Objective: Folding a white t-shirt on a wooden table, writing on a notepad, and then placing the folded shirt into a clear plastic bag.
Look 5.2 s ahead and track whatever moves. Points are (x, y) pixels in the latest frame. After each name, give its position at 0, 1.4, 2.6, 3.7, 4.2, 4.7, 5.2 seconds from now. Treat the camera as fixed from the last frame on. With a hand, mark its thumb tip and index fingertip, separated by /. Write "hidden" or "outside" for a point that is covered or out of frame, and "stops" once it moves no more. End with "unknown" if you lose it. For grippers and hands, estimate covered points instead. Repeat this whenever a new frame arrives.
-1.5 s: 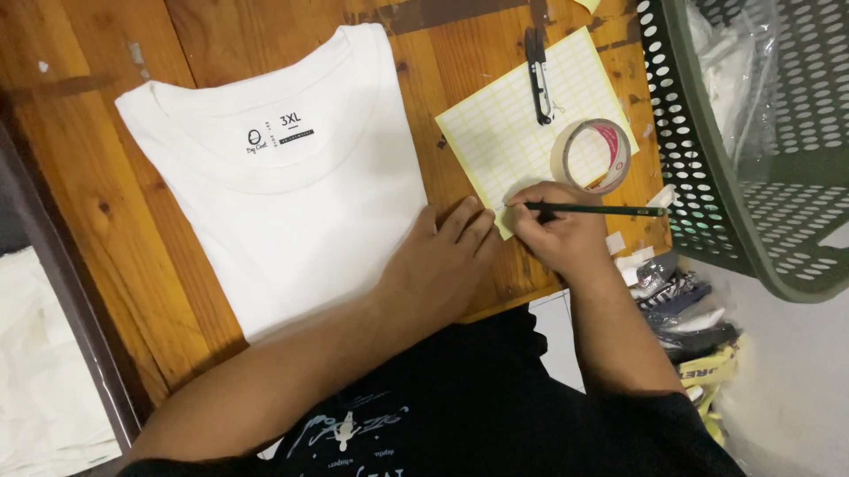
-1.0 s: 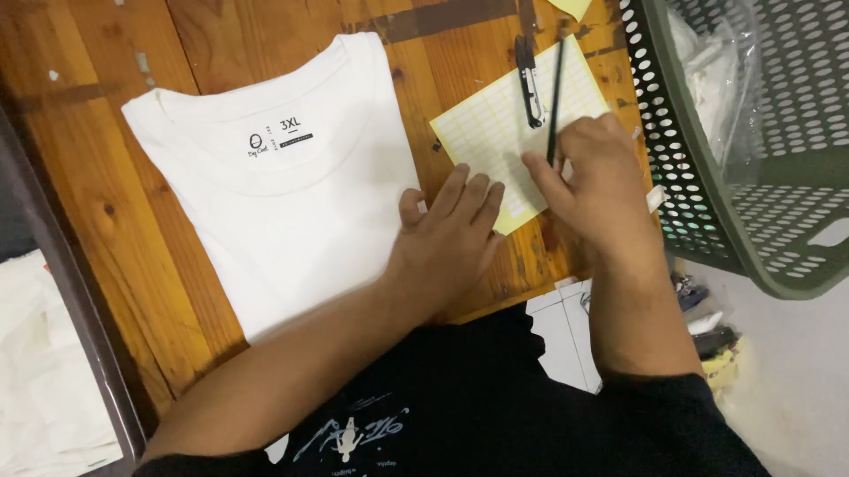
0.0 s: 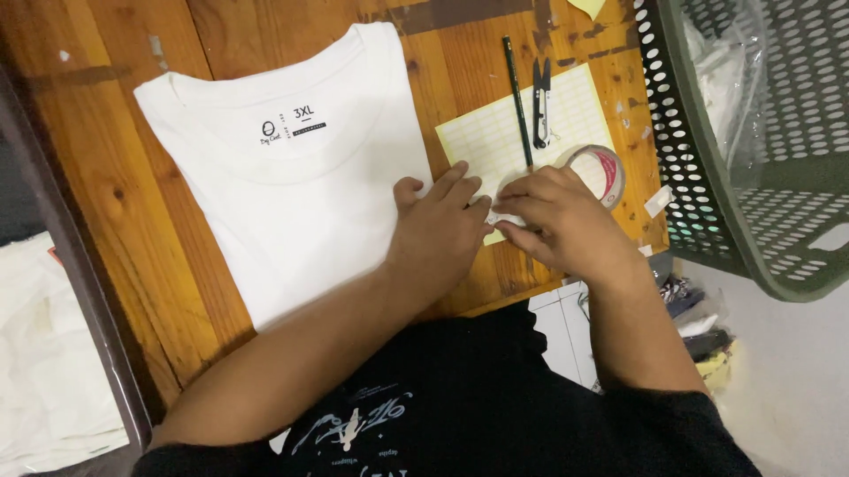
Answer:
small white label sticker: (495, 217) (229, 89) (215, 96) (232, 99) stops
left hand: (491, 222)/(484, 203) (182, 112)/(165, 84) (190, 125)/(210, 113) (189, 131)/(204, 108) (198, 133)/(210, 111) (470, 254)/(483, 239) (485, 259)/(503, 236)
right hand: (495, 225)/(495, 209) (248, 94)/(243, 87) (245, 133)/(236, 108) (548, 205)/(586, 142) (579, 188)/(595, 165) (540, 218)/(542, 197) (518, 114)/(536, 100)

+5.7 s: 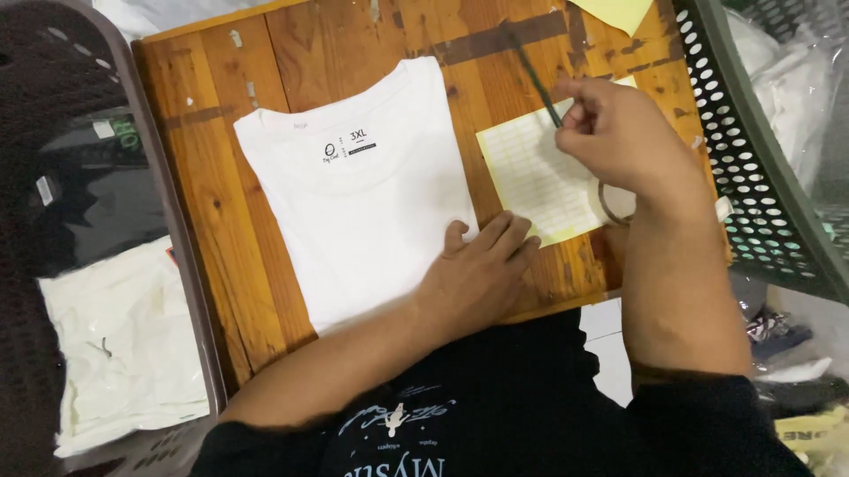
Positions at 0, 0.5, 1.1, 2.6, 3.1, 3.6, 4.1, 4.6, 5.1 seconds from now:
dark green pencil: (537, 86) (647, 237) (617, 240) (620, 246) (625, 251) (622, 249) (633, 257) (623, 251) (621, 252)
right hand: (573, 134)/(553, 97) (570, 233)/(570, 223) (541, 231)/(545, 229) (549, 231)/(545, 229) (553, 228)/(552, 226) (551, 229)/(549, 228) (562, 230)/(562, 230) (555, 231)/(556, 231) (553, 229)/(555, 231)

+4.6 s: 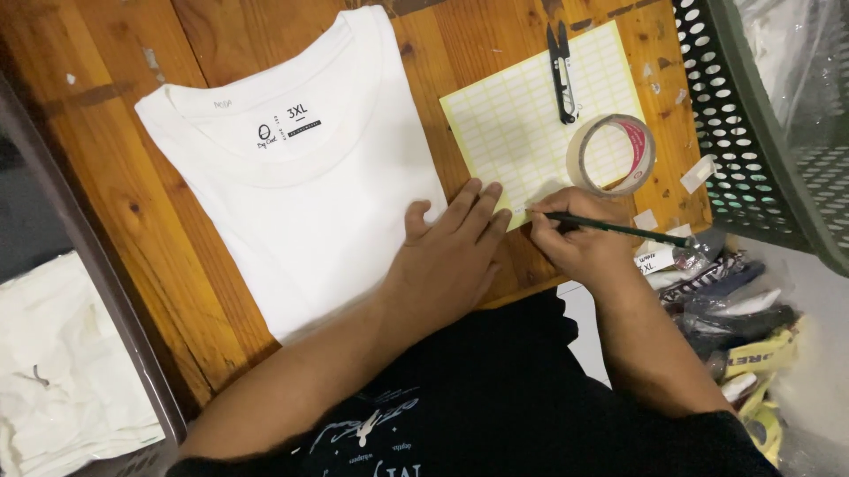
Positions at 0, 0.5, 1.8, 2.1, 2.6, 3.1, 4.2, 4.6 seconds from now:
dark green pencil: (609, 227) (607, 227) (466, 109) stops
small white label sticker: (523, 211) (523, 211) (515, 219) (527, 191) (363, 151) (347, 160) (345, 124) (340, 132)
left hand: (496, 262)/(505, 215) (496, 260)/(504, 214) (494, 223)/(496, 215) (496, 230)/(498, 211) (342, 176)/(349, 174) (331, 166)/(340, 166) (288, 156)/(294, 144) (296, 168)/(305, 152)
right hand: (535, 209)/(536, 209) (533, 207)/(535, 209) (524, 225)/(530, 217) (529, 199)/(534, 191) (367, 148)/(375, 149) (337, 161)/(356, 165) (355, 105)/(360, 116) (348, 122)/(355, 131)

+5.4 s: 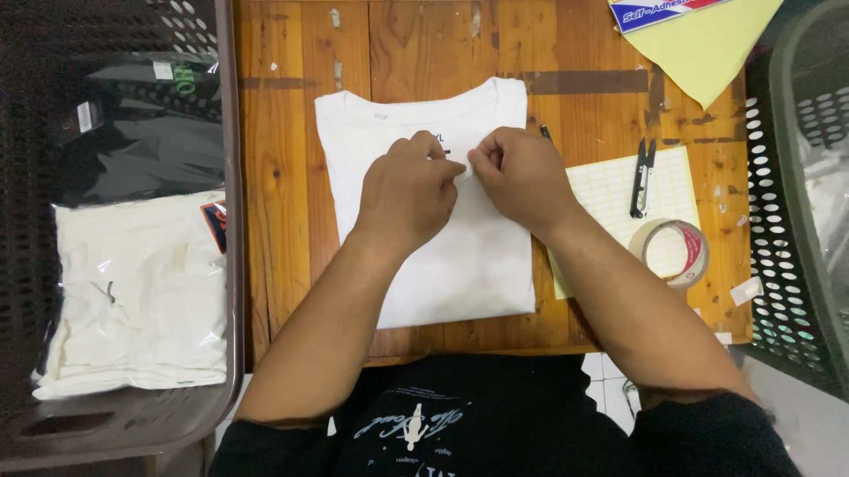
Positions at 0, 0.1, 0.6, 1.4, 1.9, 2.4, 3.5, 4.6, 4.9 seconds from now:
clear plastic bag: outside outside outside outside outside outside outside (458, 161) (450, 123)
left hand: (440, 180)/(454, 173) (439, 180)/(453, 174) (439, 179)/(452, 171) (453, 154)/(468, 145) (471, 166)/(476, 152) (468, 259)/(434, 196) (510, 304)/(520, 247) (393, 260)/(377, 229) (410, 252)/(399, 234)
right hand: (479, 158)/(482, 167) (477, 158)/(487, 164) (552, 146)/(562, 136) (612, 172)/(613, 165) (627, 199)/(635, 187) (828, 210)/(842, 201) outside (590, 231)/(574, 228) (577, 123)/(640, 35)

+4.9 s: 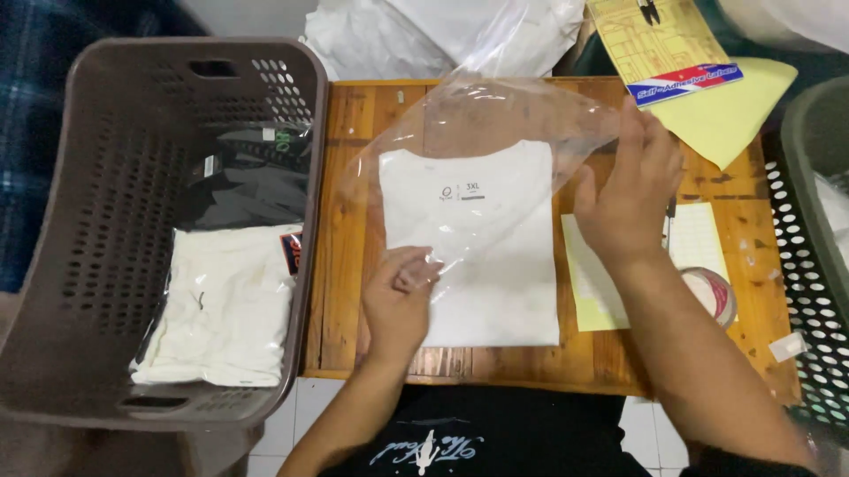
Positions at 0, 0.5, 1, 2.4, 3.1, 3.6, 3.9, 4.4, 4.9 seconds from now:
white t-shirt: (471, 249) (471, 249) (471, 249) (462, 246) (462, 252) (458, 258) (442, 258) (473, 257) (564, 360)
clear plastic bag: (478, 166) (482, 179) (463, 181) (441, 144) (444, 151) (475, 157) (444, 156) (399, 161) (445, 160)
left hand: (440, 271)/(432, 254) (498, 296)/(490, 292) (425, 261)/(375, 200) (414, 247)/(366, 203) (414, 276)/(378, 217) (442, 285)/(403, 215) (404, 283)/(385, 202) (401, 241)/(372, 180) (416, 248)/(398, 227)
right hand: (587, 170)/(628, 102) (535, 229)/(579, 186) (543, 177)/(552, 141) (530, 239)/(560, 209) (493, 213)/(523, 208) (427, 279)/(453, 243) (409, 302)/(432, 248) (451, 278)/(470, 264) (568, 366)/(518, 343)

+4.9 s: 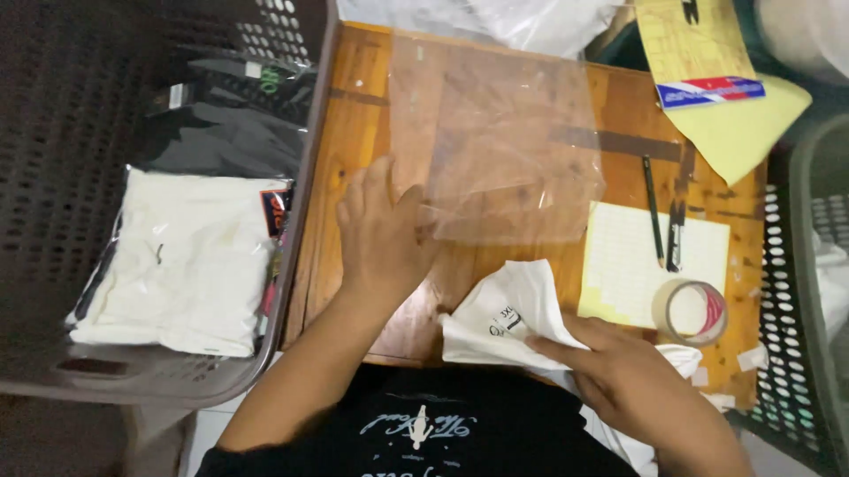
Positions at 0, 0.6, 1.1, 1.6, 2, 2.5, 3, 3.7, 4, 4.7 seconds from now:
white t-shirt: (564, 358) (578, 331) (571, 294) (574, 291) (552, 295) (523, 239) (502, 211) (505, 229) stops
clear plastic bag: (494, 139) (498, 144) (497, 144) (497, 139) (492, 139) (494, 139) (476, 123) (467, 129) (465, 132) (462, 137)
left hand: (431, 228)/(416, 204) (516, 221)/(525, 220) (530, 216)/(557, 182) (529, 220)/(556, 185) (544, 229)/(564, 190) (557, 254)/(584, 224) (550, 246)/(573, 220) (526, 242)/(547, 214) (515, 255)/(538, 226) (541, 250)/(552, 227)
right hand: (574, 367)/(527, 340) (590, 353)/(569, 316) (579, 318)/(567, 269) (578, 310)/(554, 265) (550, 303)/(516, 257) (518, 262)/(525, 258) (509, 246)/(520, 211) (494, 240)/(490, 190) (453, 261)/(447, 213) (475, 175)/(524, 128)

